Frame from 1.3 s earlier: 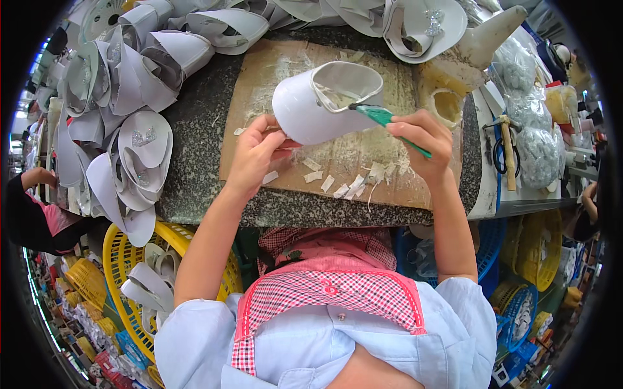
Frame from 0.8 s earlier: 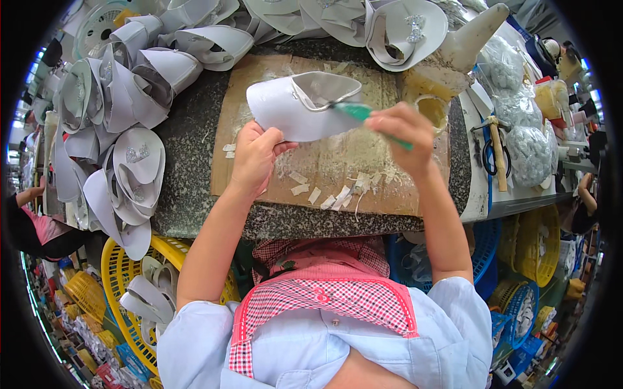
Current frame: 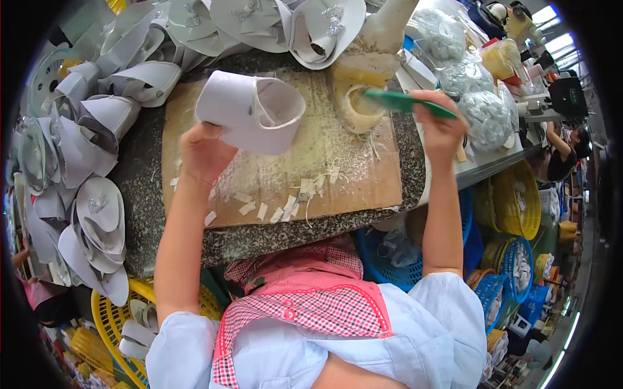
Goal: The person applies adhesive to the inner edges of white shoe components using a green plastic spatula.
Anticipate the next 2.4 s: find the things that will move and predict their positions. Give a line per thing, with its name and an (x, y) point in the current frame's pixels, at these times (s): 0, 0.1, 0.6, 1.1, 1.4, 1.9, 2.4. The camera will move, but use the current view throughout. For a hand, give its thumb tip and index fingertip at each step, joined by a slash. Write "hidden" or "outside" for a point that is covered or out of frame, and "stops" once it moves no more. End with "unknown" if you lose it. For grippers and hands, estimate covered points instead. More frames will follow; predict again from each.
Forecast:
white shoe upper: (251, 112) (262, 110) (245, 122) (256, 149) (253, 155) (276, 121) (257, 139)
green plastic glue spatula: (407, 103) (403, 117) (390, 146) (295, 178) (291, 183) (319, 129) (294, 129)
left hand: (213, 127)/(234, 101) (221, 125)/(243, 100) (224, 123)/(244, 97) (231, 141)/(248, 126) (214, 151)/(227, 132) (277, 191)/(277, 189) (253, 199)/(252, 195)
right hand: (417, 108)/(417, 98) (411, 125)/(408, 120) (397, 154)/(402, 141) (300, 180)/(287, 176) (306, 182)/(300, 174) (318, 124)/(315, 110) (294, 129)/(292, 121)

